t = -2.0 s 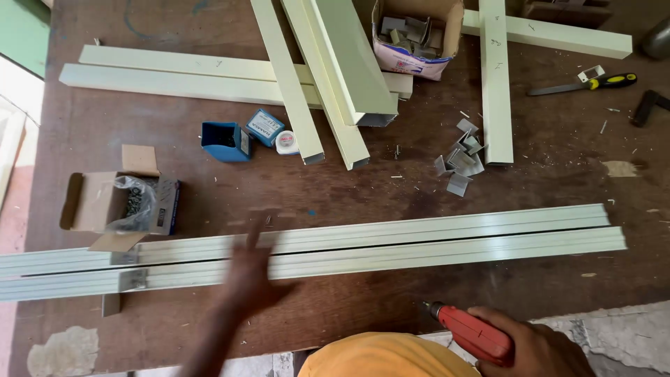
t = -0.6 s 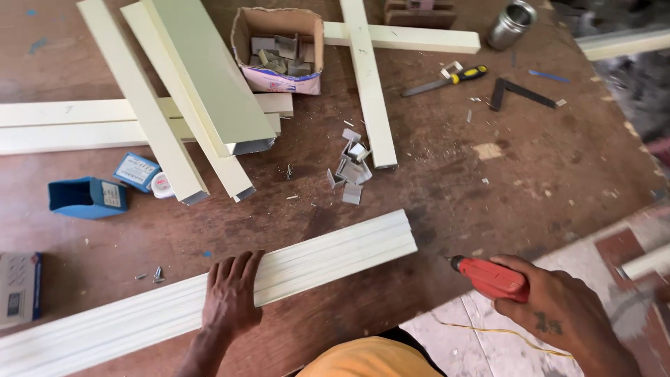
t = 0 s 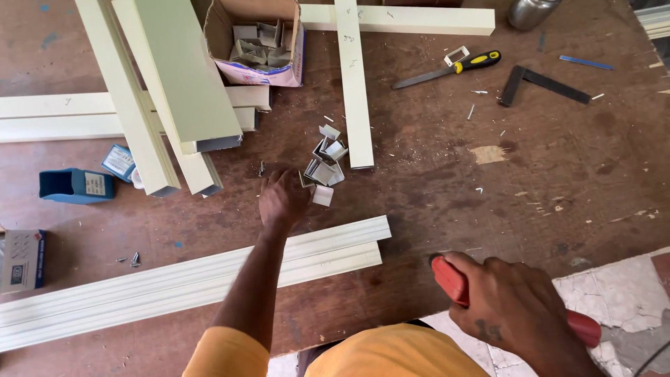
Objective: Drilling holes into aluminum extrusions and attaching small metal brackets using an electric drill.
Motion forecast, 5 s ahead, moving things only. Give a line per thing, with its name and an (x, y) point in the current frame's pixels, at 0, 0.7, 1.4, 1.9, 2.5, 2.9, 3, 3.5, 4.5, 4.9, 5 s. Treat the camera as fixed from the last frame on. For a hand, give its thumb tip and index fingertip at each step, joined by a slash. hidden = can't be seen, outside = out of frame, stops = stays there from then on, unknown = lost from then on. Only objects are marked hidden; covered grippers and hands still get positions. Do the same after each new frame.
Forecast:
red electric drill: (456, 283) (458, 292) (466, 271) (471, 261) (454, 272) (471, 281) (476, 288) (430, 344) (474, 340) (479, 335) (482, 334)
small metal angle bracket: (306, 180) (341, 239) (344, 231) (344, 231) (344, 231) (344, 231) (344, 231) (344, 231) (349, 230) stops
small metal screw: hidden hidden hidden hidden (166, 240) (254, 273) (270, 272) (329, 253) (375, 231) stops
left hand: (310, 192)/(293, 169) (322, 239)/(341, 228) (159, 244)/(154, 233) (162, 243)/(159, 241) (163, 242)/(167, 235) (247, 256)/(247, 248) (264, 255)/(267, 245) (321, 243)/(330, 244) (350, 245)/(341, 214) (353, 244)/(343, 221) (353, 244)/(344, 221)
right hand: (460, 313)/(454, 261) (471, 332)/(465, 288) (473, 292)/(467, 244) (468, 282)/(471, 249) (452, 301)/(463, 258) (469, 325)/(480, 263) (476, 333)/(489, 271) (482, 340)/(441, 318) (507, 373)/(512, 308) (525, 372)/(527, 309) (519, 373)/(524, 309)

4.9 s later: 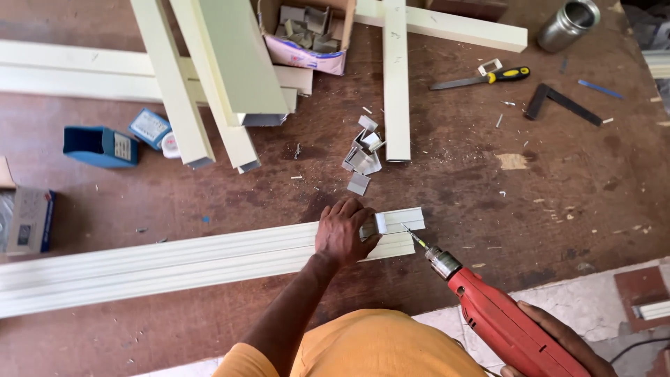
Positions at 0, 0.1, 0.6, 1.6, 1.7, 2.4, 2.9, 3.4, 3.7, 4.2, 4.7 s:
red electric drill: (505, 328) (506, 327) (511, 307) (495, 313) (492, 314) (495, 318) (526, 327) (536, 324) (536, 327) (535, 331) (546, 339)
long white grooved aluminum extrusion: (209, 247) (209, 247) (209, 247) (235, 247) (230, 247) (225, 245) (251, 241) (230, 246) stops
small metal screw: (405, 227) (404, 226) (427, 241) hidden hidden hidden (443, 255) (437, 239) (419, 220) (415, 217) (418, 236)
left hand: (377, 236)/(369, 213) (377, 236)/(369, 213) (376, 237)/(371, 212) (373, 237)/(368, 215) (375, 238)/(369, 215) (379, 237)/(373, 215) (380, 237)/(375, 214) (391, 245)/(378, 206) (403, 211)/(416, 227) (405, 204)/(408, 213) (422, 229)/(424, 214)
right hand: (550, 361)/(552, 305) (544, 362)/(547, 306) (512, 341)/(524, 291) (495, 343)/(499, 299) (496, 345)/(498, 300) (501, 349)/(503, 304) (521, 355)/(530, 311) (538, 360)/(549, 307) (534, 366)/(541, 302) (535, 372)/(544, 308) (547, 375)/(559, 309)

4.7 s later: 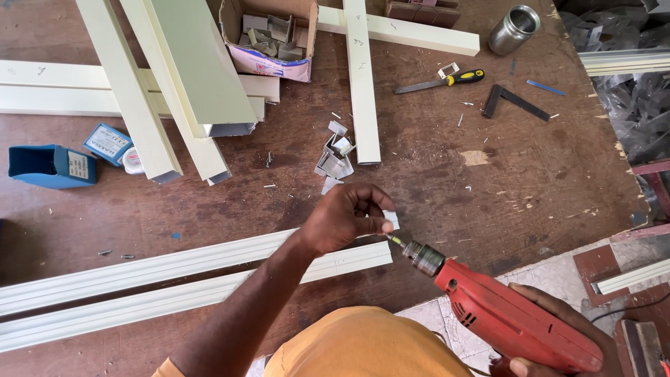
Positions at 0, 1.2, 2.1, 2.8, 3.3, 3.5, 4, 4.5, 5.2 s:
red electric drill: (508, 318) (500, 297) (470, 307) (486, 303) (478, 293) (469, 291) (423, 272) (422, 268) (413, 258)
small metal screw: (387, 235) (402, 209) (367, 222) (379, 211) (371, 213) (374, 221) (357, 225) stops
left hand: (391, 227)/(392, 213) (329, 218)/(329, 197) (358, 206)/(358, 190) (351, 242)/(343, 219) (349, 241)/(343, 219) (349, 241)/(344, 219) (351, 241)/(346, 218) stops
right hand: (512, 351)/(516, 290) (499, 333)/(505, 283) (471, 341)/(484, 282) (483, 331)/(489, 277) (478, 320)/(490, 268) (468, 321)/(481, 268) (428, 301)/(428, 244) (429, 300)/(427, 243) (434, 282)/(412, 229)

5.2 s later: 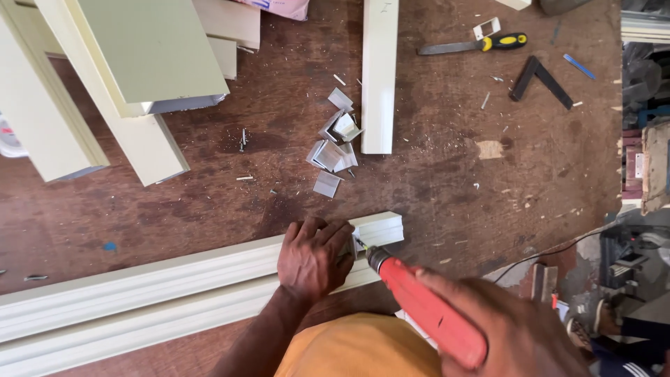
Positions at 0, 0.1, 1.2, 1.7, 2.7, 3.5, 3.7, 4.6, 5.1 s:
red electric drill: (431, 312) (430, 317) (445, 299) (480, 330) (445, 273) (503, 362) outside outside (457, 351)
small metal screw: hidden hidden hidden hidden hidden (295, 261) (349, 263) (368, 251) (375, 266)
left hand: (349, 256)/(348, 228) (351, 258)/(350, 229) (350, 255)/(347, 224) (342, 270)/(343, 226) outside (304, 274)/(312, 278) (322, 283)/(337, 291) (369, 290)/(352, 253) (352, 262)/(350, 231)
right hand: (455, 348)/(435, 274) (456, 334)/(437, 278) (464, 349)/(451, 261) (486, 375)/(489, 308) (456, 254)/(448, 214) outside/(510, 335) outside/(513, 352) outside/(527, 376) outside/(466, 314)

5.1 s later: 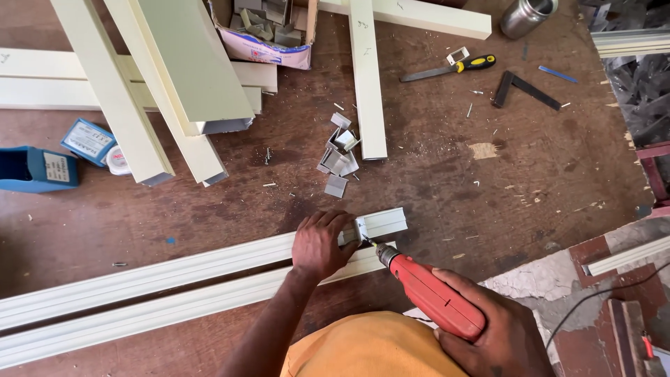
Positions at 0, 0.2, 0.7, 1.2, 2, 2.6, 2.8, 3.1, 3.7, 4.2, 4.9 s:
red electric drill: (435, 296) (429, 292) (422, 294) (410, 279) (480, 300) (499, 320) (481, 328) (482, 338) (481, 330) (445, 305) (434, 297)
small metal screw: hidden hidden hidden hidden hidden hidden (372, 218) (349, 233) (367, 229) (380, 242) (381, 239)
left hand: (353, 244)/(349, 217) (353, 246)/(347, 220) (354, 244)/(349, 222) (351, 243)/(349, 219) (370, 186)/(366, 179) (374, 173)/(370, 176) (347, 204)/(354, 216) (332, 224)/(343, 238) (347, 222)/(355, 230) (374, 255)/(355, 220) (364, 250)/(355, 226)
right hand: (437, 329)/(440, 264) (432, 323)/(434, 260) (440, 316)/(423, 253) (427, 303)/(405, 243) (488, 328)/(493, 271) (498, 348)/(502, 294) (479, 358)/(494, 296) (500, 360)/(483, 302) (486, 357)/(482, 298) (452, 340)/(455, 277) (443, 324)/(438, 265)

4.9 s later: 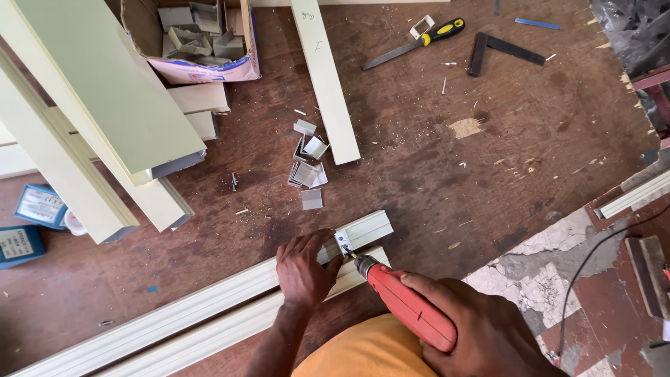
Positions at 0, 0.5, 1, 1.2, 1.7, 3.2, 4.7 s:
red electric drill: (410, 307) (402, 307) (394, 286) (387, 274) (392, 285) (463, 292) (455, 242)
small metal angle bracket: (312, 199) (312, 199) (312, 199) (312, 199) (312, 199) (327, 268) (339, 243)
small metal screw: (349, 252) (341, 246) (338, 241) (335, 238) (336, 244) hidden hidden
left hand: (342, 257)/(329, 235) (337, 255)/(326, 233) (334, 252)/(326, 234) (334, 251)/(327, 233) (331, 255)/(324, 234) (322, 294)/(332, 288) outside
right hand: (421, 336)/(411, 271) (418, 327)/(402, 269) (418, 305)/(401, 261) (401, 286)/(385, 249) (409, 301)/(387, 247) (467, 328)/(462, 269) (456, 223)/(446, 220)

